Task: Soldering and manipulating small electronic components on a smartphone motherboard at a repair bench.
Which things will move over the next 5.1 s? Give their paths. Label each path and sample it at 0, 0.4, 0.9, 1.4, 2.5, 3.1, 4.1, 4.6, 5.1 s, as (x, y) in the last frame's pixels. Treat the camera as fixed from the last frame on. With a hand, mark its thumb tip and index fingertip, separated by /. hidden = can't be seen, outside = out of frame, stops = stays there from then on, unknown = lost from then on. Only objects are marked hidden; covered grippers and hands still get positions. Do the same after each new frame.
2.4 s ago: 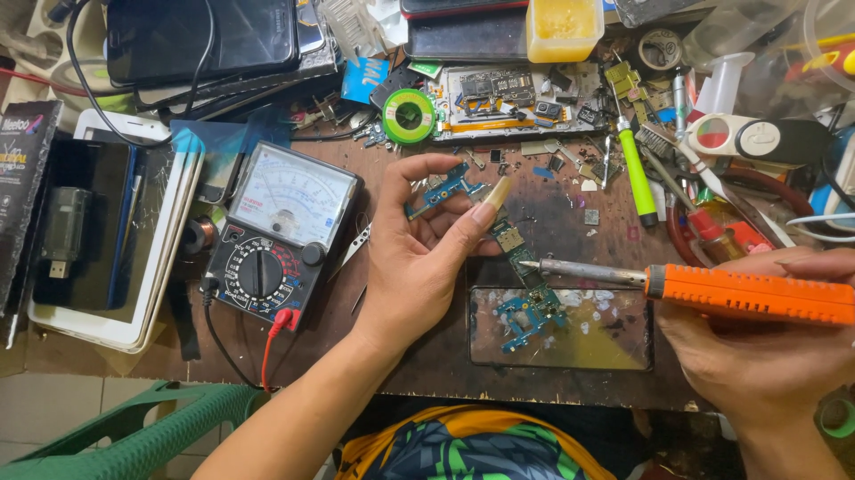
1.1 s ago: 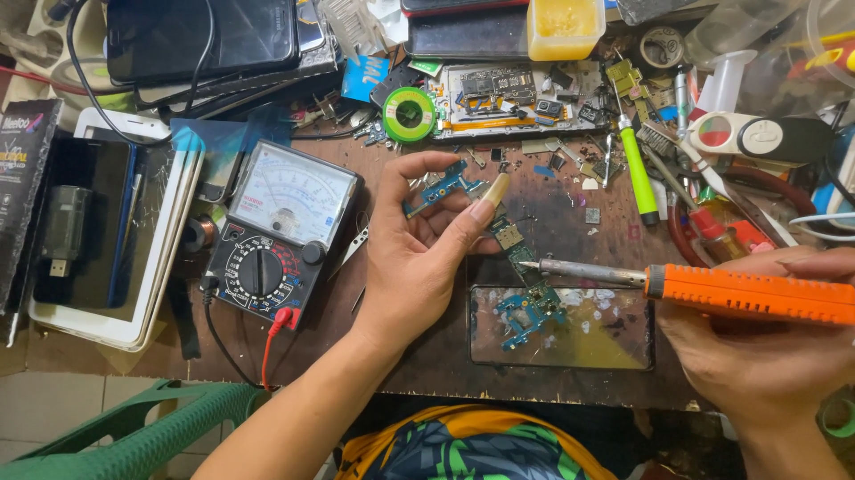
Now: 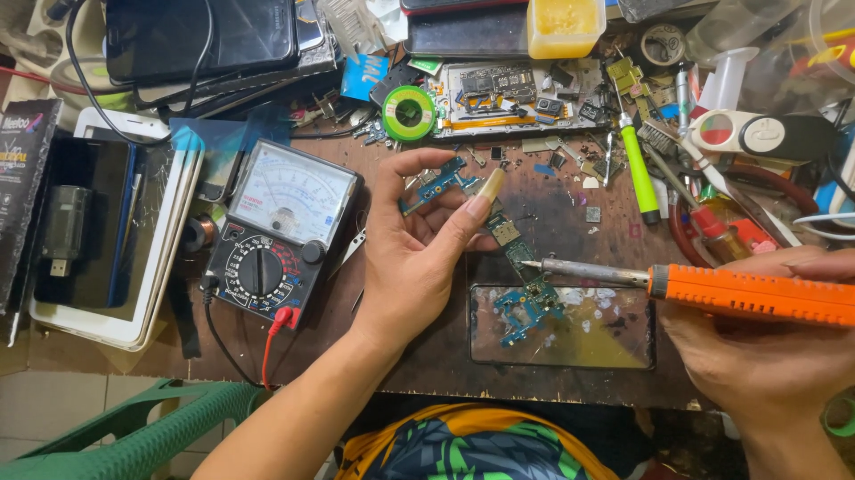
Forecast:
orange soldering gun: (732, 289) (731, 290) (726, 289) (729, 287) (729, 290) (732, 287) (755, 289) (747, 289) (740, 289)
left hand: (486, 204)/(451, 165) (486, 203)/(451, 167) (487, 203)/(451, 166) (486, 205)/(453, 168) (486, 205)/(453, 168) (485, 205)/(452, 169) (484, 203)/(453, 161) (473, 201)/(428, 167) (480, 204)/(435, 154)
right hand: (773, 265)/(799, 267) (772, 266)/(805, 271) (776, 266)/(805, 274) (808, 261)/(802, 273) (777, 267)/(795, 268) (770, 267)/(804, 270) (763, 273)/(793, 279) (792, 271)/(824, 282) (663, 278)/(728, 291)

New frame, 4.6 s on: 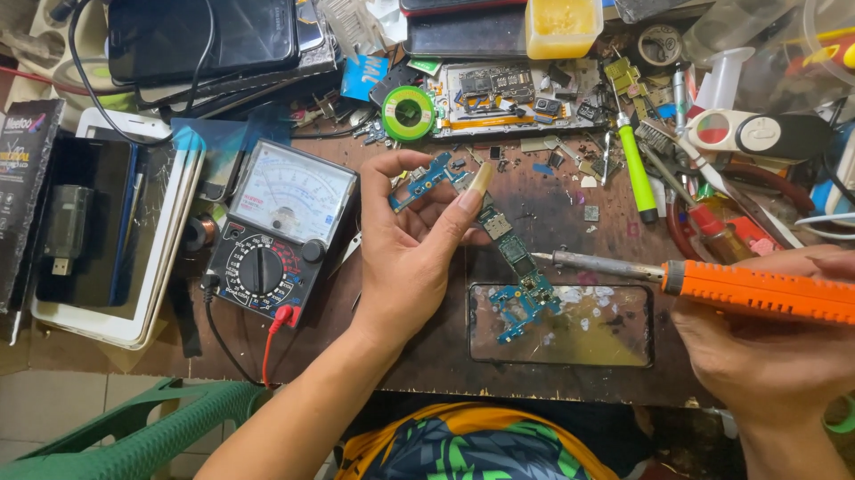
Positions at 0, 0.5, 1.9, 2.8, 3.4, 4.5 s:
blue-green smartphone motherboard: (504, 239) (500, 247) (505, 260) stops
orange soldering gun: (747, 288) (740, 288) (716, 285) stops
left hand: (474, 199)/(430, 166) (481, 203)/(436, 152) (508, 217)/(466, 172) stops
right hand: (792, 269)/(823, 280) (663, 277)/(728, 290) (754, 249)/(785, 268) (751, 252)/(784, 269) (726, 262)/(760, 276) (755, 256)/(784, 263)

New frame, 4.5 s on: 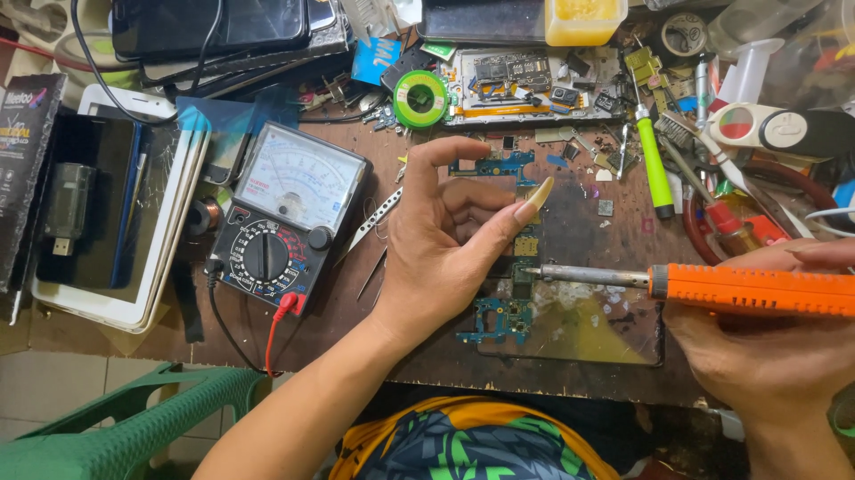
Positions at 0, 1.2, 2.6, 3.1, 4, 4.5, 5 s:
right hand: (776, 259)/(807, 266) (730, 262)/(775, 270) (765, 266)/(796, 262) (764, 260)/(796, 265) (749, 254)/(783, 268) (765, 260)/(794, 262) (777, 272)/(809, 262)

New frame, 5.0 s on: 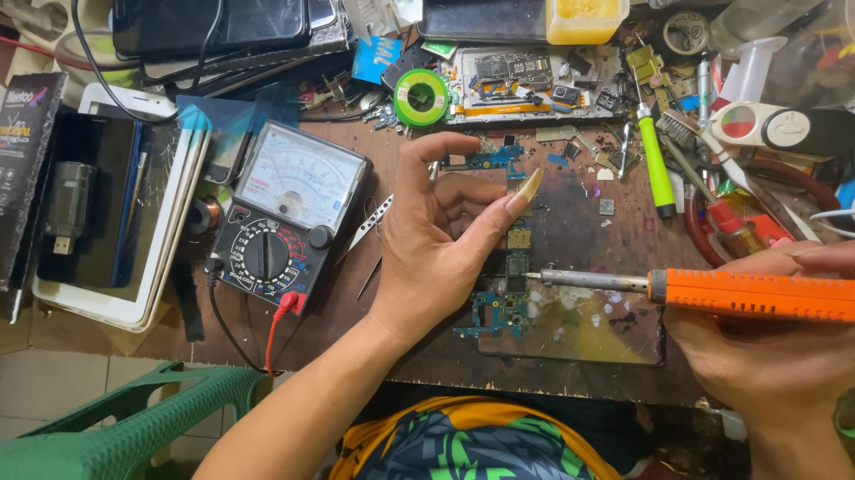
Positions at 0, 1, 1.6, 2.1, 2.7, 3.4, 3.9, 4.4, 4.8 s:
blue-green smartphone motherboard: (517, 252) (516, 250) (516, 251) (517, 253) (518, 254) (518, 254) (517, 255) (517, 252) (508, 224)
orange soldering gun: (731, 292) (733, 290) (730, 291) (728, 291) (728, 291) (723, 292) (723, 292) (788, 281) (771, 285)
left hand: (519, 202)/(476, 155) (518, 201)/(473, 154) (517, 202)/(475, 156) (519, 203)/(476, 157) (520, 204)/(478, 158) (521, 206)/(477, 159) (522, 206)/(476, 158) (512, 203)/(459, 149) (479, 175)/(409, 115)
right hand: (778, 272)/(810, 262) (792, 263)/(797, 257) (768, 260)/(804, 265) (754, 256)/(791, 275) (763, 265)/(801, 262) (746, 257)/(785, 276) (764, 260)/(786, 269) (709, 259)/(773, 273) (711, 285)/(743, 258)

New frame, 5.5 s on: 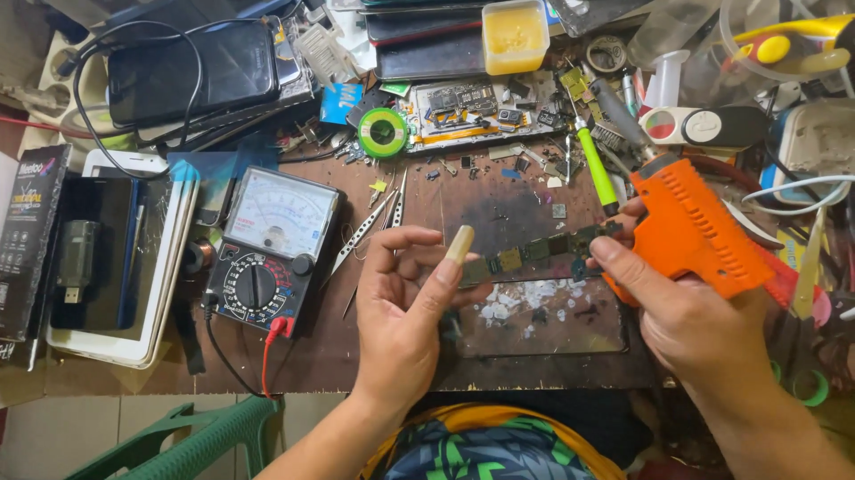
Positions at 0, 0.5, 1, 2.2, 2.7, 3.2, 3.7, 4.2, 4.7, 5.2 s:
blue-green smartphone motherboard: (522, 256) (520, 251) (478, 224) stops
orange soldering gun: (684, 216) (663, 177) (709, 252) (663, 262) (661, 262) (662, 261) (660, 264) stops
left hand: (454, 266)/(435, 245) (497, 283)/(503, 261) (478, 260)/(468, 235) stops
right hand: (606, 243)/(628, 215) (588, 211)/(611, 157) (702, 259)/(645, 270) (645, 258)/(612, 269) (643, 258)/(607, 268) (645, 261)/(608, 269) (643, 262)/(611, 263) stops

